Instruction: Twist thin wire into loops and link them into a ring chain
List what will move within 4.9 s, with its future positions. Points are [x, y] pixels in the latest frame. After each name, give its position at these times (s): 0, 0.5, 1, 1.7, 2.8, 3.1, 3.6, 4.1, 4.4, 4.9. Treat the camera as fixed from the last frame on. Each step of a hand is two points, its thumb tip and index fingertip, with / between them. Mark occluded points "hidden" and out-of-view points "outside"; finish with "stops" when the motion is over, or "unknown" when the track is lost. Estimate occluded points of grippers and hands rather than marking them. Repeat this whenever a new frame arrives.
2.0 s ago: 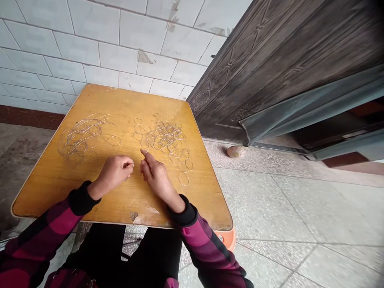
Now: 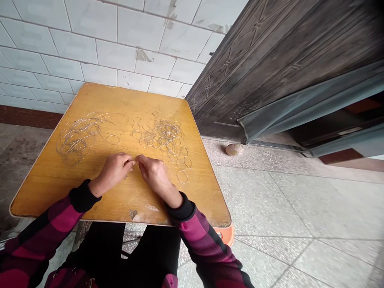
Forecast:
thin silver wire twisted into loops: [135, 163] [135, 168] [139, 174] [140, 170] [139, 167] [137, 168] [132, 156] stops
left hand: [132, 161]/[130, 169] [132, 164]/[134, 162] [135, 172]/[133, 179] [139, 173]/[135, 179] [137, 169]/[135, 175] [137, 169]/[135, 175] [129, 152]/[128, 153] [131, 154]/[132, 159] stops
right hand: [140, 162]/[136, 163] [143, 164]/[139, 169] [143, 170]/[140, 175] [144, 162]/[144, 166] [140, 160]/[138, 157] [139, 161]/[136, 160] [134, 161]/[132, 159] [135, 160]/[131, 162] [136, 159]/[133, 162] [132, 162]/[129, 157]

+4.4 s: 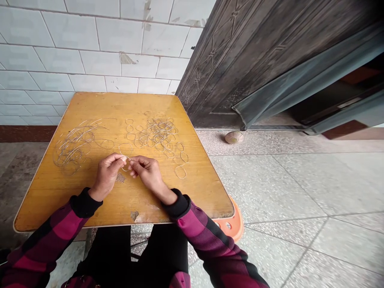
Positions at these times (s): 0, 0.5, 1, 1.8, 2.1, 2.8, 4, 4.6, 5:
thin silver wire twisted into loops: [126, 161] [126, 159] [124, 155] [126, 161] [135, 169] [132, 164] [129, 158] [131, 160] [131, 161]
left hand: [124, 159]/[126, 162] [123, 158]/[124, 160] [125, 158]/[120, 163] [124, 159]/[123, 162] [135, 170]/[133, 175] [131, 165]/[131, 170] [127, 160]/[128, 159] [125, 164]/[128, 153] [123, 160]/[128, 159]
right hand: [130, 161]/[128, 165] [127, 165]/[123, 160] [120, 173]/[122, 169] [124, 168]/[129, 162] [131, 163]/[132, 158] [135, 158]/[135, 151] [134, 160]/[136, 162] [141, 159]/[138, 163] [140, 161]/[137, 165]

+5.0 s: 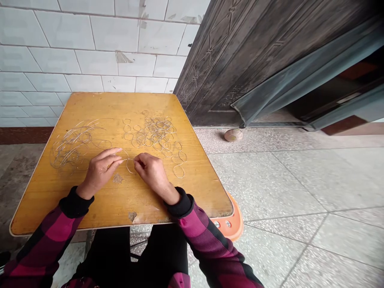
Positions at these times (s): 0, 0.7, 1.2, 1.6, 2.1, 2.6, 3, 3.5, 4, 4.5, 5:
thin silver wire twisted into loops: [128, 162] [127, 163] [127, 162] [127, 160] [127, 166] [125, 174] [128, 162] [127, 156] [127, 158] [129, 163] [125, 161]
left hand: [120, 161]/[124, 160] [123, 162]/[125, 164] [124, 161]/[126, 162] [117, 158]/[120, 157] [120, 161]/[122, 161] [120, 159]/[122, 160] [128, 165]/[126, 162] [123, 160]/[125, 163] [124, 160]/[124, 165] [126, 163]/[126, 168] [123, 161]/[122, 167]
right hand: [137, 161]/[134, 165] [135, 162]/[127, 158] [135, 161]/[132, 161] [137, 161]/[133, 161] [131, 158]/[131, 163] [127, 161]/[129, 164] [134, 153]/[136, 154] [134, 154]/[132, 149] [134, 156]/[133, 152] [133, 157]/[131, 157] [126, 173]/[123, 152]

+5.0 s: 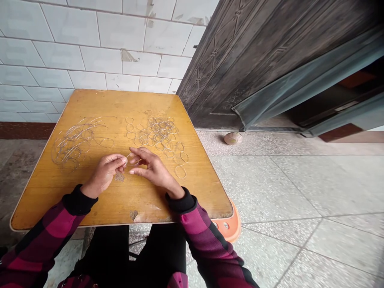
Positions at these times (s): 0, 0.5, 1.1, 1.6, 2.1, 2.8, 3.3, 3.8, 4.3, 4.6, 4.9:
left hand: [126, 159]/[125, 165] [127, 160]/[126, 166] [128, 159]/[127, 164] [132, 162]/[131, 165] [131, 165]/[130, 154] [126, 165]/[130, 154] [124, 165]/[129, 156] [125, 165]/[129, 155] [127, 163]/[129, 155] [126, 162]/[127, 163] [130, 165]/[131, 167]
right hand: [129, 171]/[127, 150] [128, 168]/[126, 154] [135, 157]/[132, 151] [139, 152]/[139, 150] stops

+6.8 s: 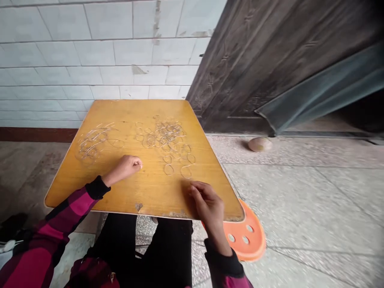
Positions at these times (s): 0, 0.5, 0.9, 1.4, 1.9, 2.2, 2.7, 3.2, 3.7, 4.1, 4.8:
thin curved silver wire: [116, 143] [116, 143] [121, 141] [134, 153] [134, 154] [134, 152] [135, 148] [136, 150] [136, 152] stops
right hand: [191, 186]/[188, 184] [139, 183]/[136, 184] [126, 189]/[123, 187] [139, 150]/[137, 153] [142, 147]/[139, 150] [142, 148]/[138, 150] [142, 147]/[140, 153] [138, 151]/[138, 156] [139, 151]/[138, 157] [139, 151]/[138, 155] [136, 152]/[135, 156]

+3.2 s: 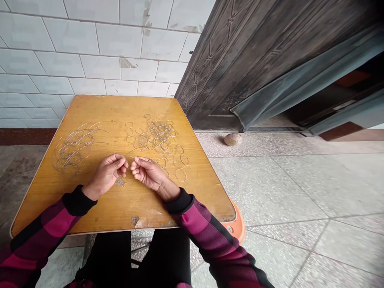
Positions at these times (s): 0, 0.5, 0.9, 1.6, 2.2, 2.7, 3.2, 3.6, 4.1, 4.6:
thin curved silver wire: [130, 157] [130, 159] [129, 163] [129, 160] [123, 170] [125, 170] [124, 171] [122, 162] [128, 164] [129, 166]
left hand: [127, 160]/[124, 162] [126, 162]/[124, 162] [126, 160]/[125, 162] [127, 161]/[129, 161] [127, 161]/[126, 162] [125, 162]/[125, 162] [122, 160]/[120, 160] [121, 156]/[118, 157] [126, 162]/[127, 169] [127, 166]/[128, 173]
right hand: [133, 157]/[132, 164] [133, 157]/[133, 164] [134, 158]/[132, 162] [130, 160]/[129, 163] [128, 167]/[126, 161] [130, 172]/[120, 166] [128, 178]/[116, 173] [131, 176]/[126, 176] [135, 165]/[128, 157] [138, 171]/[129, 159]

